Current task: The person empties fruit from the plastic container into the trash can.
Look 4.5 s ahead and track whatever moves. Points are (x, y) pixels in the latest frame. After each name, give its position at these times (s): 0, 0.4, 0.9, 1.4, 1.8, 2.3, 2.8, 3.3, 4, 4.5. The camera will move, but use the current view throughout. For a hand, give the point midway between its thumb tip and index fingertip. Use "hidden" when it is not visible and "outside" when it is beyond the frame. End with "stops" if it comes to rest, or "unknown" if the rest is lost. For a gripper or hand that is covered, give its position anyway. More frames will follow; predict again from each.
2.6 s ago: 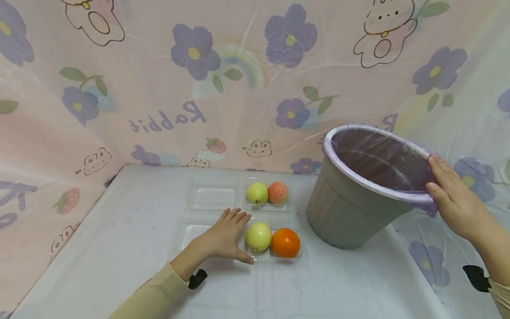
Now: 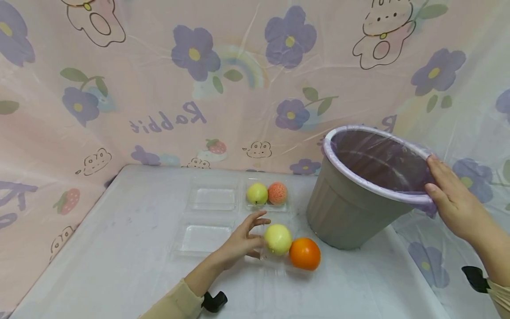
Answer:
clear plastic container: (291, 251) (290, 233) (293, 195) (297, 161) (316, 145) (338, 131) (362, 132) (378, 138) (376, 142) (376, 138)
yellow-green pear: (277, 239) (275, 222) (271, 186) (273, 156) (291, 140) (317, 124) (346, 126) (372, 138) (369, 150) hidden
orange: (304, 253) (306, 232) (308, 190) (313, 157) (331, 140) (354, 126) (377, 130) (397, 139) (384, 144) hidden
left hand: (270, 228) (265, 211) (256, 172) (255, 140) (272, 122) (302, 103) (337, 101) (375, 112) (383, 133) (379, 136)

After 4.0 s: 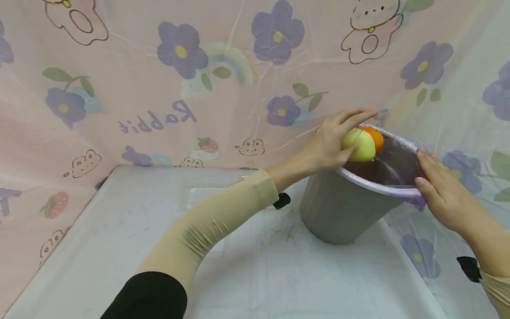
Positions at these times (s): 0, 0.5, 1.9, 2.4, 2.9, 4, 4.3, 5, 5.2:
clear plastic container: (365, 137) (365, 133) (322, 120) (287, 140) (273, 170) (279, 236) (276, 237) (274, 243) (272, 243)
left hand: (371, 128) (368, 132) (298, 117) (253, 131) (242, 161) (259, 217) (254, 219) (250, 225) (250, 226)

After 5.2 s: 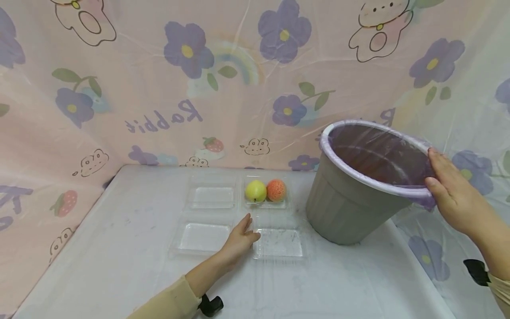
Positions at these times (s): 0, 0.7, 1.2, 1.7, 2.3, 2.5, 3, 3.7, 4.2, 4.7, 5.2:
left hand: (256, 226) (245, 202) (243, 174) (245, 171) (250, 181) (250, 181) (252, 179) (255, 172) (258, 172) (260, 170) (263, 169)

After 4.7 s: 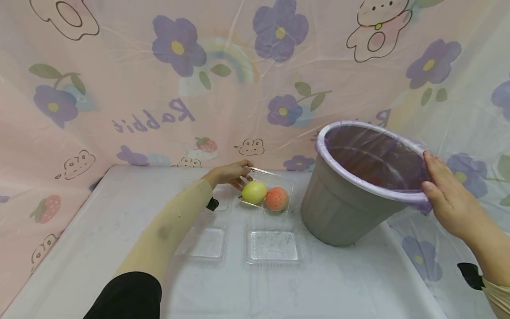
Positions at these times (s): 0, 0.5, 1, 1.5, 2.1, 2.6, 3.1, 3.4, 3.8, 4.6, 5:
clear plastic container: (265, 192) (267, 194) (273, 180) (274, 166) (279, 150) (278, 128) (288, 117) (307, 118) (329, 119) (360, 133) (365, 137)
yellow-green pear: (254, 192) (256, 192) (262, 180) (265, 170) (269, 155) (267, 134) (275, 124) (296, 124) (316, 125) (348, 134) (354, 137)
pink peach: (276, 199) (278, 199) (284, 181) (287, 164) (293, 147) (293, 122) (305, 110) (324, 111) (345, 114) (376, 125) (380, 130)
left hand: (254, 171) (258, 170) (257, 158) (252, 148) (253, 131) (248, 108) (253, 95) (274, 92) (298, 91) (341, 94) (355, 96)

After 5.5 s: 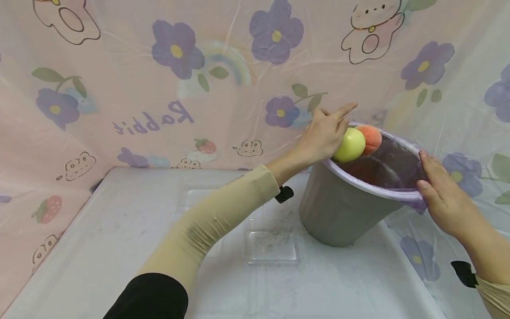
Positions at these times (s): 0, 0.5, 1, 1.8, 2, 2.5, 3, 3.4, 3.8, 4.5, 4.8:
clear plastic container: (359, 141) (362, 146) (365, 148) (370, 150) (371, 133) (373, 123) (356, 101) (303, 114) (275, 144) (270, 178) (269, 193)
yellow-green pear: (349, 144) (352, 151) (355, 154) (360, 163) (369, 183) hidden hidden hidden hidden hidden hidden
pink peach: (370, 140) (372, 150) (376, 153) (379, 155) hidden hidden hidden hidden hidden hidden hidden
left hand: (358, 109) (363, 114) (369, 123) (380, 125) (382, 117) (378, 109) (325, 78) (265, 88) (247, 118) (250, 156) (254, 168)

